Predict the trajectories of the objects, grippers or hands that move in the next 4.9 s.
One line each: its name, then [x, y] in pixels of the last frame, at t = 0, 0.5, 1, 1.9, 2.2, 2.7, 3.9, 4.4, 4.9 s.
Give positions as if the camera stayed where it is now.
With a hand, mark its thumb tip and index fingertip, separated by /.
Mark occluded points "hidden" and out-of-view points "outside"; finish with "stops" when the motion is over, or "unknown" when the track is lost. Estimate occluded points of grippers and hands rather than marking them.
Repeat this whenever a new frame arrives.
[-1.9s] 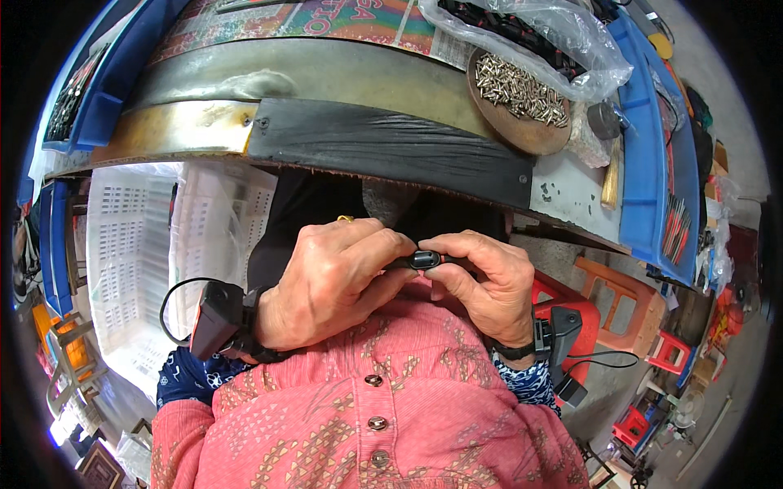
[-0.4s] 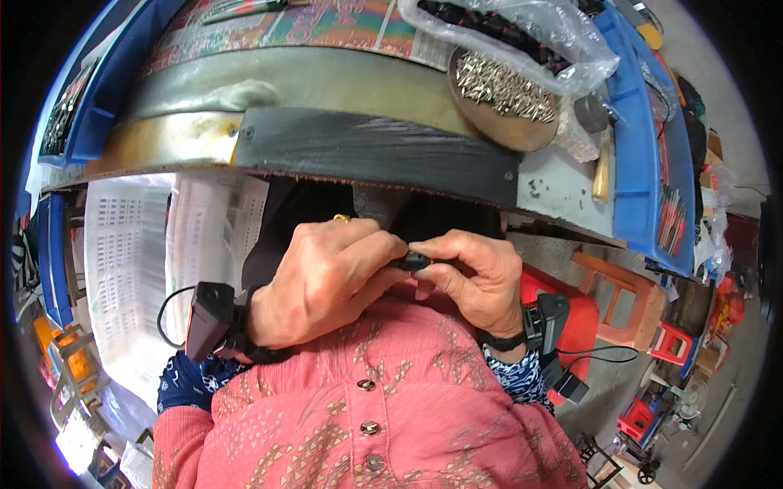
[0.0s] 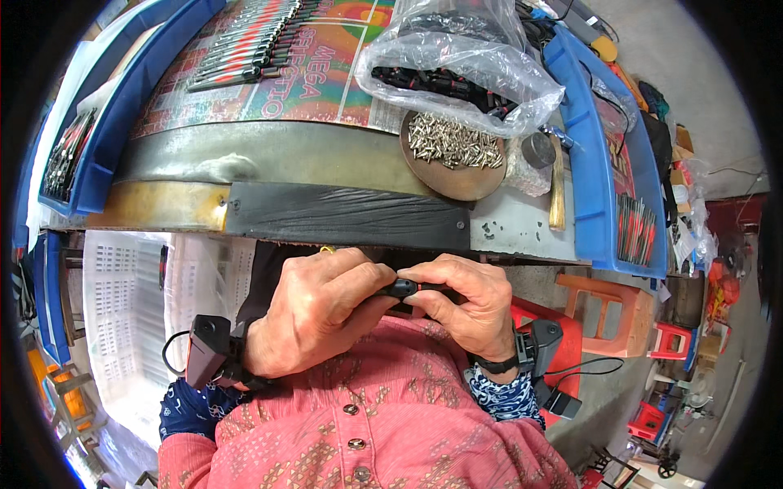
black and red drawing compass: [394, 289] [372, 255] [365, 243] [384, 274] [384, 287] [387, 287] [386, 286] [389, 282] [389, 275]
small silver screw: hidden hidden hidden [393, 267] [396, 273] [400, 282] hidden [398, 274] hidden
left hand: [383, 305]/[388, 277] [366, 271]/[364, 247] [358, 260]/[356, 236] [369, 287]/[365, 278] [371, 301]/[376, 278] [371, 304]/[377, 279] [369, 301]/[374, 276] [369, 299]/[376, 272] [368, 292]/[376, 268]
right hand: [409, 294]/[406, 269] [455, 206]/[468, 168] [443, 206]/[459, 169] [402, 274]/[405, 258] [394, 284]/[398, 268] [408, 282]/[415, 272] [398, 287]/[399, 267] [398, 280]/[400, 267] [392, 267]/[401, 264]

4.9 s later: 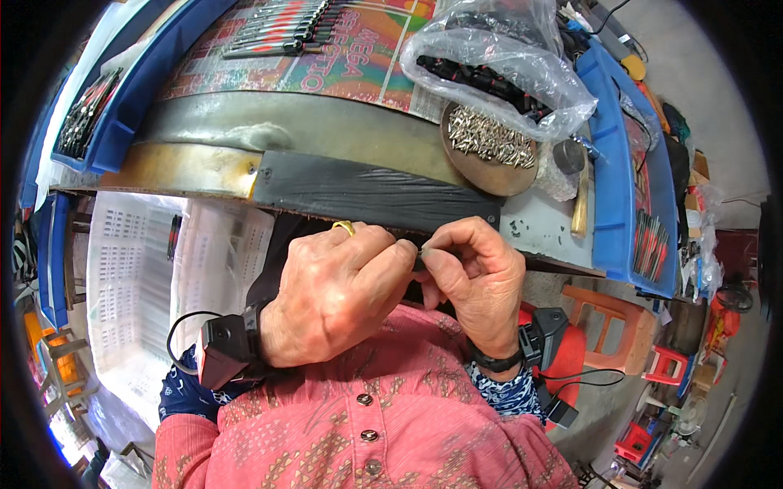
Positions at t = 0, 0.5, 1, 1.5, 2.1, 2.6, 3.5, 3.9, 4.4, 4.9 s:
black and red drawing compass: [417, 260] [429, 240] [395, 217] [395, 221] [398, 240] [412, 253] [415, 251] [412, 246] [411, 254] [417, 258]
small silver screw: hidden hidden hidden hidden [464, 226] [436, 250] [427, 248] [428, 247] hidden hidden
left hand: [392, 277]/[406, 253] [408, 255]/[412, 236] [382, 235]/[385, 213] [382, 240]/[386, 216] [390, 256]/[388, 232] [395, 268]/[399, 246] [395, 267]/[395, 251] [399, 263]/[387, 253] [397, 270]/[389, 261] [398, 274]/[403, 249]
right hand: [422, 253]/[431, 250] [450, 230]/[455, 223] [470, 189]/[492, 154] [471, 192]/[490, 168] [469, 227]/[480, 221] [436, 255]/[446, 247] [426, 256]/[439, 247] [422, 258]/[442, 229] [418, 245]/[414, 244] [433, 257]/[424, 247]

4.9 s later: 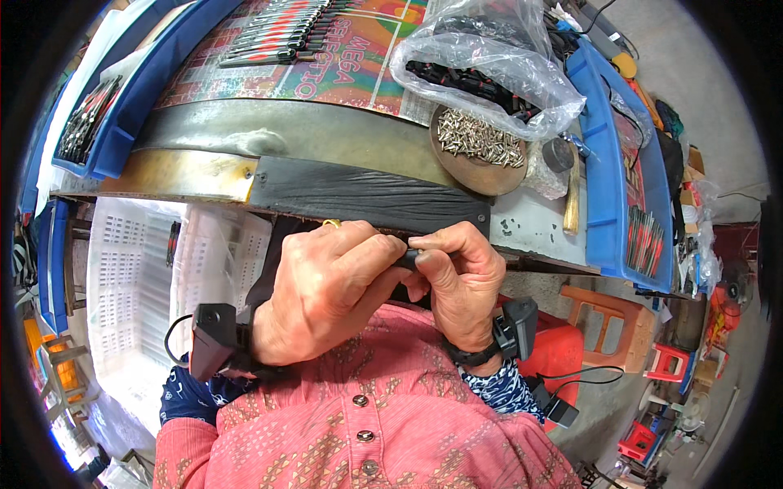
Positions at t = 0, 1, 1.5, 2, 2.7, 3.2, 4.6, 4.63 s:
black and red drawing compass: [409, 257] [405, 258] [398, 262] [404, 256] [408, 254] [405, 259] [283, 117] [281, 113]
left hand: [391, 274]/[395, 249] [392, 271]/[387, 263] [393, 276]/[389, 257] [392, 270]/[384, 259] [393, 270]/[385, 260] [395, 272]/[383, 264] [280, 132]/[285, 108] [277, 127]/[282, 103]
right hand: [423, 255]/[416, 246] [410, 250]/[411, 246] [425, 258]/[410, 246] [408, 246]/[409, 242] [417, 253]/[413, 244] [409, 245]/[409, 242] [452, 234]/[451, 217] [453, 234]/[450, 219]

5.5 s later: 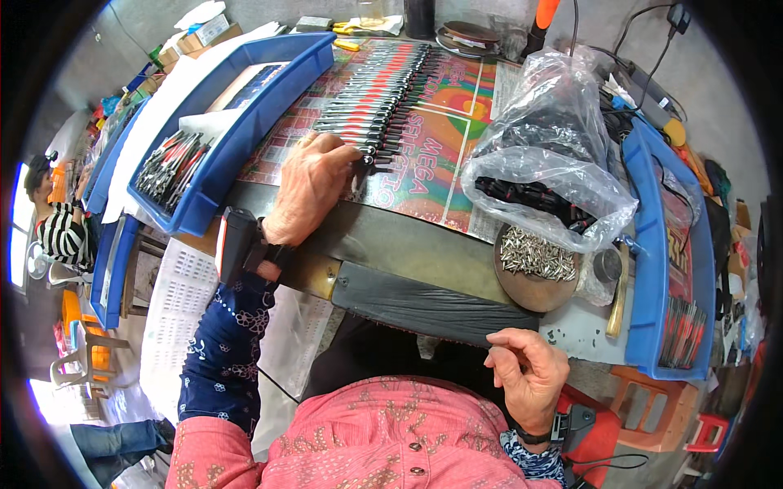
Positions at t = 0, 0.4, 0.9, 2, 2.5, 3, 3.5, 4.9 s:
black and red drawing compass: [360, 167] [343, 164] stops
left hand: [345, 169]/[355, 153] [327, 157]/[339, 144] [231, 161]/[235, 155] [281, 154]/[278, 157] [184, 153]/[180, 149] [188, 155]/[184, 154] [175, 152]/[171, 156] [177, 142]/[178, 125]
right hand: [490, 351]/[493, 339] [487, 355]/[491, 343] [487, 365]/[491, 351] [505, 344]/[501, 338] [500, 338]/[498, 332] [495, 340]/[494, 334] [546, 358]/[554, 346] [685, 311]/[693, 299]

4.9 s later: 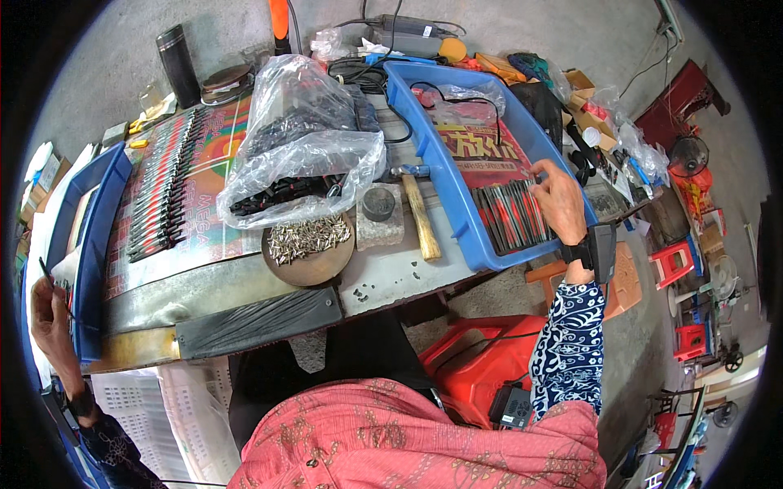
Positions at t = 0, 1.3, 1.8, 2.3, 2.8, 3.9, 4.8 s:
metal compass leg with red grip: [51, 281] [253, 366] [272, 368] [274, 370] [276, 366] [228, 276] [235, 258]
metal compass leg with red grip: [538, 202] [316, 337] [287, 365] [290, 366] [291, 362] [243, 269] [249, 251]
left hand: [56, 293]/[51, 278] [255, 360]/[259, 350] [271, 363]/[277, 357] [273, 361]/[280, 352] [272, 355]/[282, 353] [223, 251]/[231, 244] [233, 234]/[239, 232]
right hand: [533, 189]/[536, 174] [311, 348]/[300, 334] [287, 379]/[261, 325] [290, 379]/[262, 324] [289, 374]/[264, 323] [228, 275]/[219, 226] [238, 258]/[227, 221]

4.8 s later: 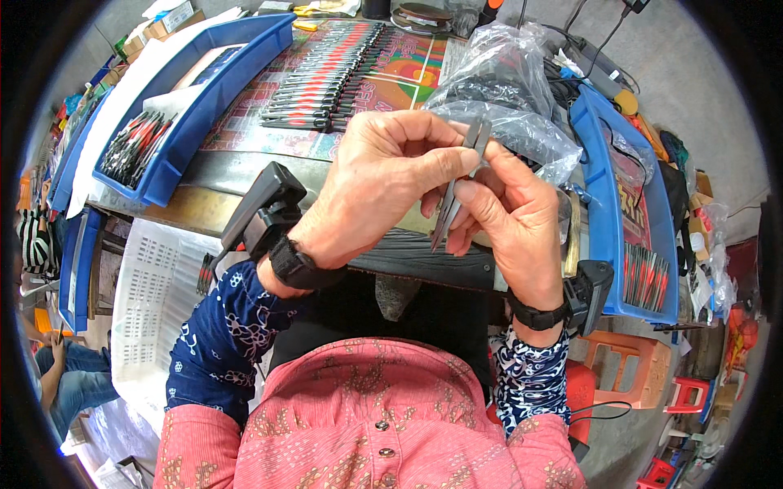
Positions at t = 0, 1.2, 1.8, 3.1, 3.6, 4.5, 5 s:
metal compass leg with red grip: [455, 181] [431, 254] [412, 246] [411, 270] [425, 292] [417, 305] [415, 313]
metal compass leg with red grip: [466, 182] [436, 262] [415, 252] [414, 278] [428, 300] [420, 314] [415, 321]
black plastic compass head: hidden hidden hidden [489, 247] [468, 285] [442, 301] [436, 310]
left hand: [473, 159]/[471, 159] [443, 273]/[443, 245] [414, 262]/[417, 240] [414, 286]/[417, 266] [421, 311]/[428, 289] [414, 322]/[426, 298] [408, 329]/[419, 308]
right hand: [457, 182]/[450, 141] [460, 256]/[460, 240] [534, 173]/[524, 162] [486, 256]/[490, 227] [474, 286]/[467, 269] [445, 302]/[439, 288] [426, 325]/[429, 295]

